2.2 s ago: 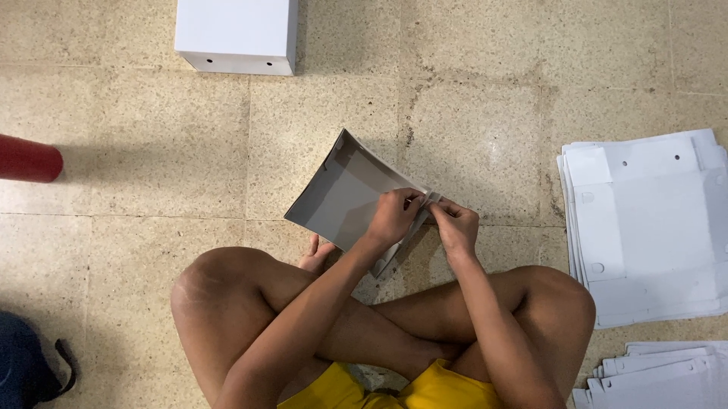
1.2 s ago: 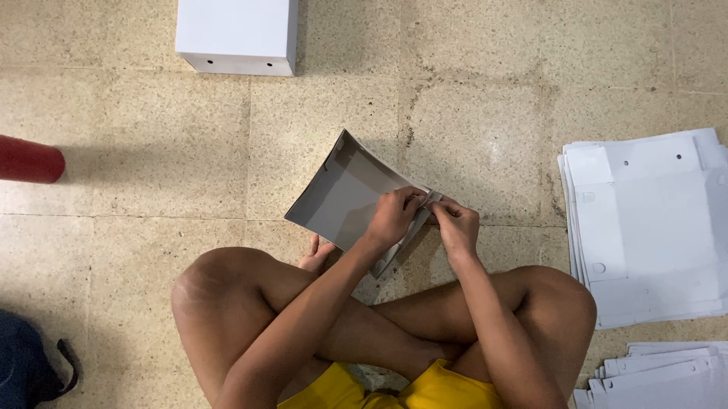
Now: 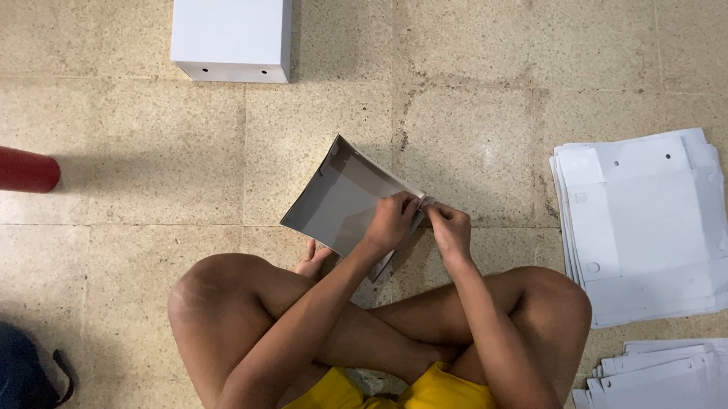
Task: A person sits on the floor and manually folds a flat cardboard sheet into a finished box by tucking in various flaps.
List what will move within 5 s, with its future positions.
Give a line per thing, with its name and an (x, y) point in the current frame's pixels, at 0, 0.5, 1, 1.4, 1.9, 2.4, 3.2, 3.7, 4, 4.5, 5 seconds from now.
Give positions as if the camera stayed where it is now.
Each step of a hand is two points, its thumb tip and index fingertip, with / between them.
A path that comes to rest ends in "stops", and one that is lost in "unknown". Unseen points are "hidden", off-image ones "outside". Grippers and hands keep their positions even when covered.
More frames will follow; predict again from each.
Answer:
open cardboard box with grey interior: (351, 207) (351, 206) (351, 205) (351, 205) (349, 201) (350, 199) (369, 174) (403, 166) (404, 165) (413, 171) (406, 169)
left hand: (413, 202)/(416, 205) (412, 201)/(414, 206) (412, 200)/(412, 207) (411, 200)/(413, 202) (413, 206)/(418, 201) (411, 204)/(414, 213) (421, 216)/(407, 220) (398, 221)/(399, 218) (395, 219)/(396, 212) (370, 245)/(352, 191) (368, 206)/(362, 205)
right hand: (430, 207)/(423, 217) (425, 205)/(421, 213) (420, 210)/(423, 205) (416, 211)/(427, 204) (415, 219)/(415, 193) (409, 222)/(414, 201) (427, 219)/(428, 211) (442, 233)/(445, 224) (434, 227)/(437, 218) (430, 237)/(457, 206) (431, 223)/(448, 206)

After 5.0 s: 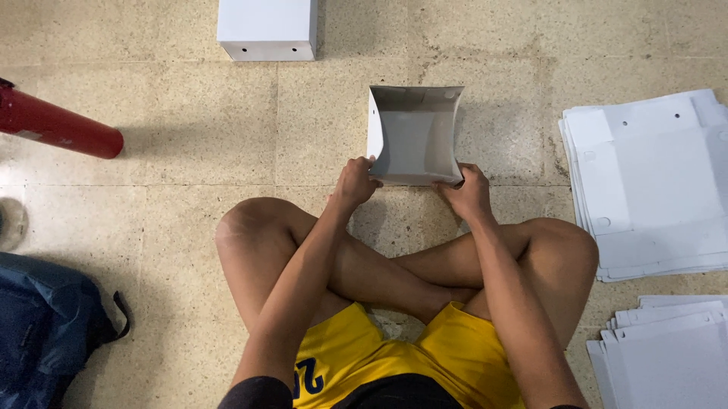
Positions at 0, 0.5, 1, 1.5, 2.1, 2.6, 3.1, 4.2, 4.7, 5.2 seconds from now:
open cardboard box with grey interior: (414, 136) (412, 140) (412, 135) (410, 136) (391, 143) (405, 136) (411, 135) stops
left hand: (380, 172)/(375, 173) (379, 188)/(371, 160) (375, 190)/(368, 174) (378, 184)/(372, 175) (357, 153)/(335, 159) (383, 170)/(357, 148) (375, 178)/(376, 147) (379, 182)/(374, 146) (378, 175)/(368, 145) (377, 180)/(375, 149)
right hand: (435, 181)/(451, 169) (433, 183)/(447, 159) (438, 183)/(449, 167) (435, 182)/(447, 167) (463, 183)/(457, 185) (453, 187)/(456, 157) (439, 174)/(451, 150) (436, 179)/(451, 158) stops

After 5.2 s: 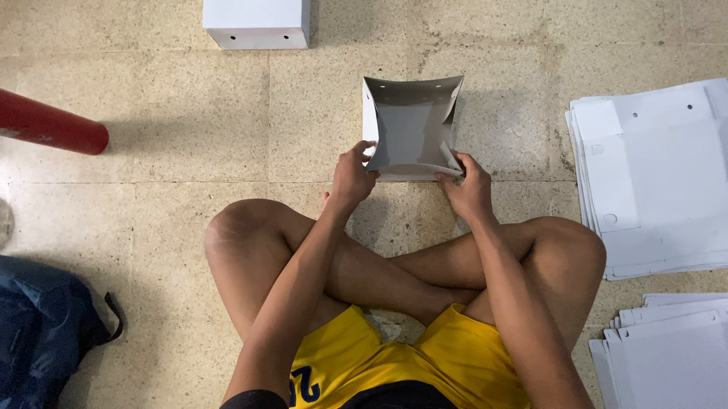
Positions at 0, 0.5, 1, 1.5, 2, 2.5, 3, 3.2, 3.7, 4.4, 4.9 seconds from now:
open cardboard box with grey interior: (412, 130) (428, 106) (415, 129) (412, 130) (406, 134) (414, 109) (400, 125) (409, 131) (409, 133) (399, 136) (408, 132)
left hand: (376, 175)/(373, 143) (378, 156)/(360, 166) (398, 172)/(366, 144) (381, 180)/(370, 146) (379, 177)/(374, 156) (374, 158)/(347, 161) (383, 162)/(354, 145) (394, 179)/(362, 141) (378, 177)/(369, 142) (380, 151)/(351, 145) (380, 176)/(372, 155)
right hand: (438, 175)/(451, 153) (461, 177)/(475, 160) (440, 180)/(460, 149) (436, 177)/(454, 155) (436, 176)/(448, 159) (451, 167)/(467, 152) (441, 182)/(477, 142) (437, 177)/(457, 150) (437, 175)/(450, 152) (448, 173)/(477, 146) (433, 172)/(450, 148)

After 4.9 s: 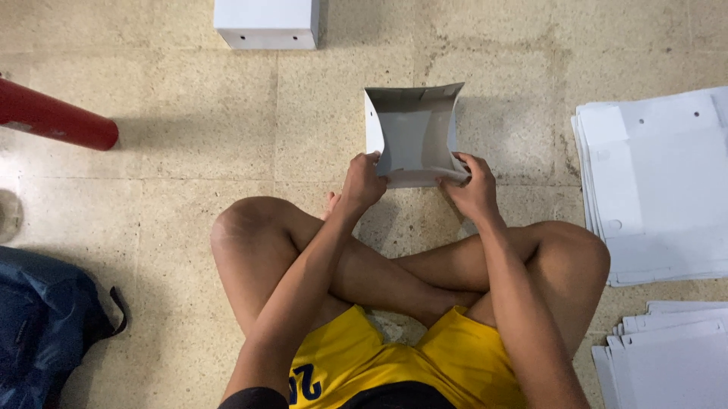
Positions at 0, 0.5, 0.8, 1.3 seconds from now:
open cardboard box with grey interior: (415, 135) (420, 123) (412, 124) (387, 130)
left hand: (385, 178)/(378, 157) (386, 166)/(353, 143) (374, 143)/(333, 134) (353, 141)/(311, 116)
right hand: (439, 176)/(456, 153) (447, 174)/(469, 151) (466, 178)/(465, 174) (435, 177)/(478, 129)

